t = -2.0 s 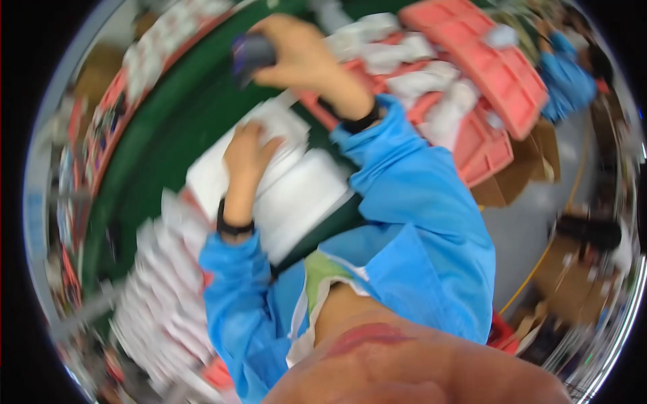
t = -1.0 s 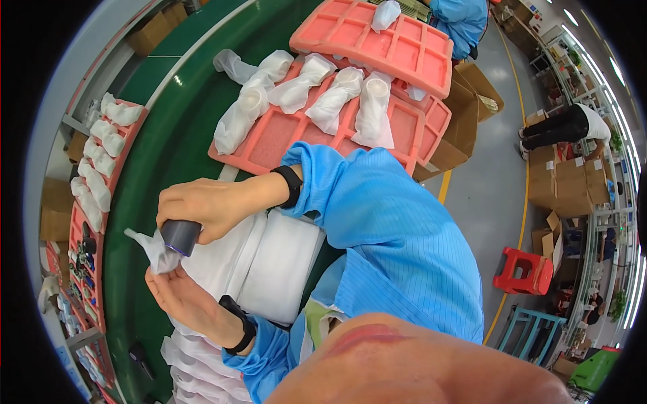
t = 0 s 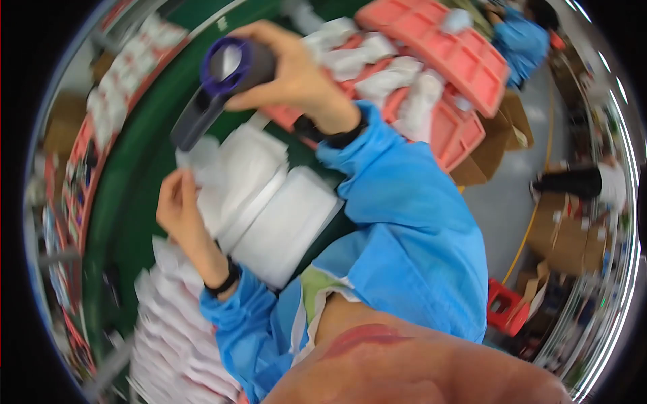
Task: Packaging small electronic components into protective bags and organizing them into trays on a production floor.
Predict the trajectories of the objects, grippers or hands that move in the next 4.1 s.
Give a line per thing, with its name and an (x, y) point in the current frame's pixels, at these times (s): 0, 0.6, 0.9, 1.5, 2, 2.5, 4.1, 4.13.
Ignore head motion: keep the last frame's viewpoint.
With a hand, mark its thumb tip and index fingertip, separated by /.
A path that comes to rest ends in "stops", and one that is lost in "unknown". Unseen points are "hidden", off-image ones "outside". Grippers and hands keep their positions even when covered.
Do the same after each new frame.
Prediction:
dark gray handheld fan with purple rim: (224, 81) (189, 134) (177, 166) (183, 191) (196, 170) (187, 187) (231, 64) (231, 64)
translucent white protective bag: (205, 172) (179, 169) (158, 183) (157, 184) (185, 173) (177, 186) (231, 67) (231, 67)
left hand: (188, 173)/(186, 170) (165, 174)/(164, 167) (139, 193)/(146, 174) (158, 194)/(163, 184) (205, 188)/(199, 177) (206, 176)/(162, 165) (155, 181)/(138, 172) (146, 173)/(128, 162)
right hand: (229, 106)/(227, 46) (211, 159)/(189, 116) (203, 191)/(176, 159) (202, 202)/(173, 170) (204, 189)/(175, 149) (215, 214)/(189, 168) (246, 92)/(238, 78) (245, 90)/(237, 76)

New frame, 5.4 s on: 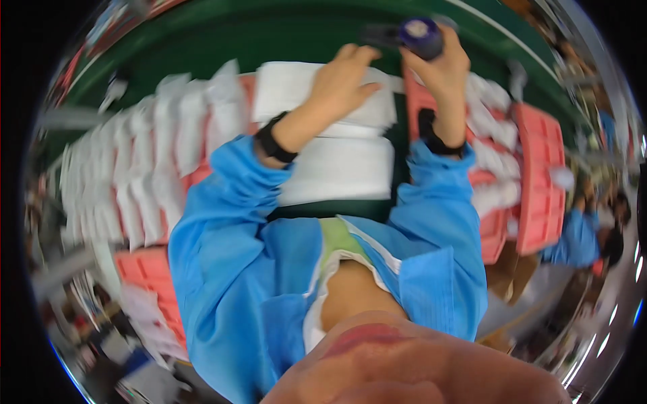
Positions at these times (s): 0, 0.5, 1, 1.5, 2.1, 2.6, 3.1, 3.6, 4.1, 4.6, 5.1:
dark gray handheld fan with purple rim: (409, 36) (441, 62) (416, 61) (363, 74) (389, 49) (344, 56) (371, 43) (388, 27) (419, 39) stops
translucent white protective bag: (313, 93) (313, 93) (359, 76) (338, 49) (378, 43) (359, 42) (350, 34) (377, 25) (450, 42) stops
white handheld fan: (113, 93) (113, 93) (113, 93) (113, 93) (113, 93) (113, 93) (113, 93) (113, 93) (113, 93) (157, 68) (363, 49)
left hand: (385, 86)/(376, 53) (375, 105)/(371, 95) (359, 64)/(359, 67) (359, 69)/(354, 63) (378, 89)/(383, 68) (342, 77)/(332, 34) (349, 60)/(341, 41) (316, 36)/(311, 23) (213, 19)/(199, 4) (170, 63)/(157, 59) (353, 61)/(349, 19)
right hand: (404, 49)/(429, 26) (440, 74)/(460, 46) (406, 80)/(424, 41) (350, 80)/(362, 31) (367, 61)/(393, 26) (344, 95)/(353, 52) (358, 80)/(373, 56) (390, 43)/(384, 40) (396, 50)/(400, 43) (394, 52)/(396, 39) (351, 68)/(372, 31)

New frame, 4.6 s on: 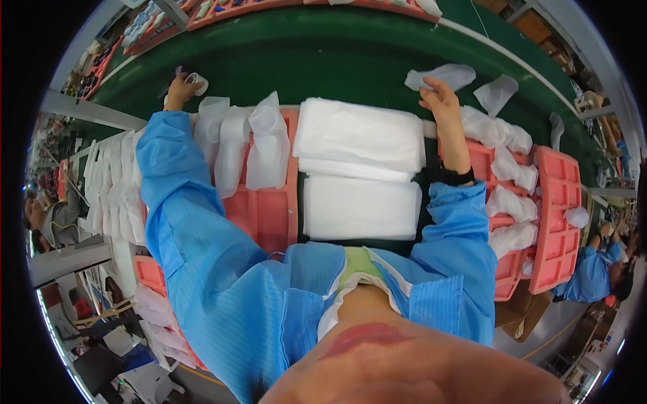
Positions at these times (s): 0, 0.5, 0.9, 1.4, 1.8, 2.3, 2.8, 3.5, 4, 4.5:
white handheld fan: (194, 84) (397, 96) (461, 95) (477, 123) (434, 114) (427, 132) (468, 129) (448, 122) (459, 149) (365, 87)
translucent white protective bag: (361, 133) (361, 133) (361, 133) (397, 131) (394, 93) (379, 90) (388, 136) (389, 136) (402, 174) (363, 154)
left hand: (207, 81)/(194, 75) (387, 103)/(384, 60) (405, 143)/(404, 127) (396, 110)/(393, 107) (373, 75)/(382, 77) (397, 106)/(400, 104) (398, 111)/(403, 105) (391, 92)/(386, 94) (407, 121)/(400, 135) (348, 72)/(363, 82)
right hand: (423, 92)/(426, 79) (385, 110)/(406, 74) (442, 101)/(460, 75) (477, 142)/(488, 103) (424, 132)/(436, 92) (428, 142)/(435, 104) (486, 156)/(498, 111) (456, 134)/(477, 108) (477, 150)/(474, 104) (388, 139)/(374, 116)

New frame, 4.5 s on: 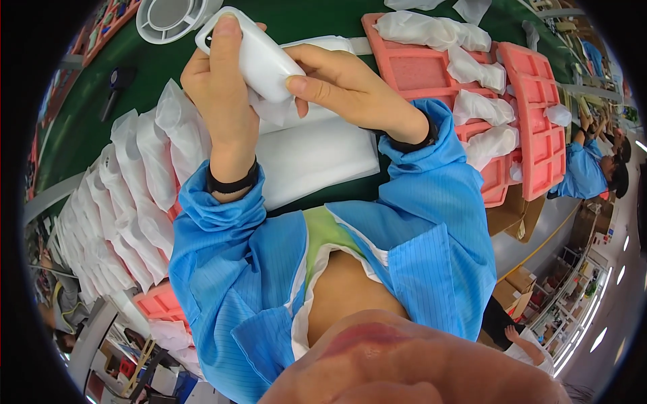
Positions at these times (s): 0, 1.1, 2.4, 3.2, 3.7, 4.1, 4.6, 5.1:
white handheld fan: (224, 36) (239, 38) (232, 34) (234, 32) (233, 33) (234, 31) (225, 33) (251, 17)
translucent white protective bag: (275, 109) (290, 104) (285, 101) (282, 97) (281, 99) (283, 99) (281, 87) (292, 77)
left hand: (213, 27)/(243, 27) (253, 30)/(264, 30) (249, 27)/(260, 26) (245, 28)/(261, 26) (245, 28)/(262, 26) (244, 27)/(260, 24) (237, 24)/(255, 19) (291, 33)/(280, 28)
right hand: (292, 81)/(270, 60) (283, 76)/(271, 59) (282, 70)/(271, 57) (284, 73)/(266, 49) (298, 71)/(270, 52) (292, 72)/(268, 53) (331, 20)/outside (333, 15)/outside

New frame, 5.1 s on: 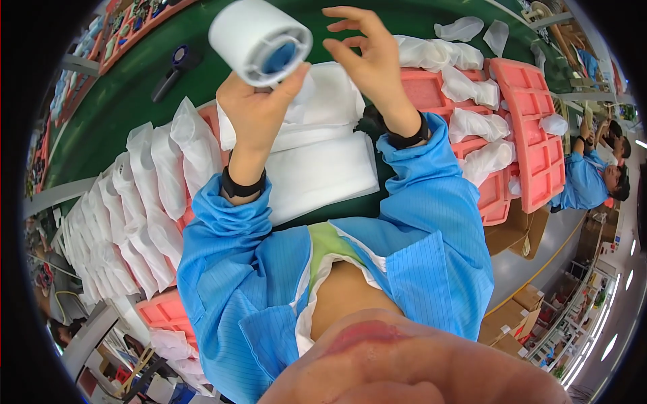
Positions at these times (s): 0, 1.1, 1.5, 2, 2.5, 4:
white handheld fan: (261, 45) (375, 25) (335, 50) (308, 67) (290, 69) (306, 50)
translucent white protective bag: (297, 101) (277, 69) (257, 86) (226, 69) (232, 71) (299, 52)
left hand: (296, 61)/(286, 56) (262, 47)/(265, 32) (247, 46)/(244, 30) (248, 52)/(238, 41) (291, 84)/(286, 70) (312, 93)/(267, 62)
right hand: (332, 44)/(327, 23) (392, 35)/(408, 1) (356, 60)/(373, 16) (301, 76)/(308, 47) (291, 87)/(292, 42) (321, 74)/(326, 41)

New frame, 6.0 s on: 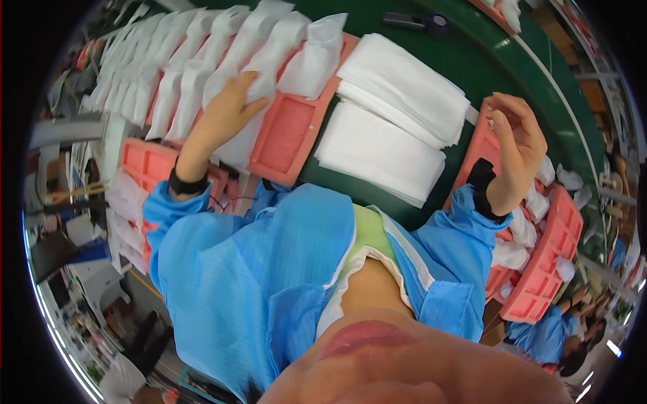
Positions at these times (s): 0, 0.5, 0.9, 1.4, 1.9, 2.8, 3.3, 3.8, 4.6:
dark gray handheld fan with purple rim: (421, 23) (421, 23) (428, 24) (511, 85) (535, 100) (523, 102) (504, 87) (460, 75) (456, 63)
translucent white protective bag: (404, 86) (404, 86) (404, 86) (404, 86) (404, 86) (426, 94) (437, 48) (431, 38) (449, 61)
left hand: (269, 102)/(262, 74) (328, 69)/(343, 31) (420, 37)/(417, 17) (485, 92)/(495, 68) (444, 116)/(440, 104) (451, 79)/(444, 76) (453, 43)/(455, 44) (443, 46)/(446, 39) (453, 71)/(465, 38)
right hand: (496, 113)/(496, 97) (514, 116)/(514, 98) (522, 107)/(527, 94) (507, 98)/(538, 83) (529, 109)/(557, 104) (509, 111)/(541, 97) (485, 95)/(518, 75) (443, 80)/(478, 54) (447, 87)/(478, 58)

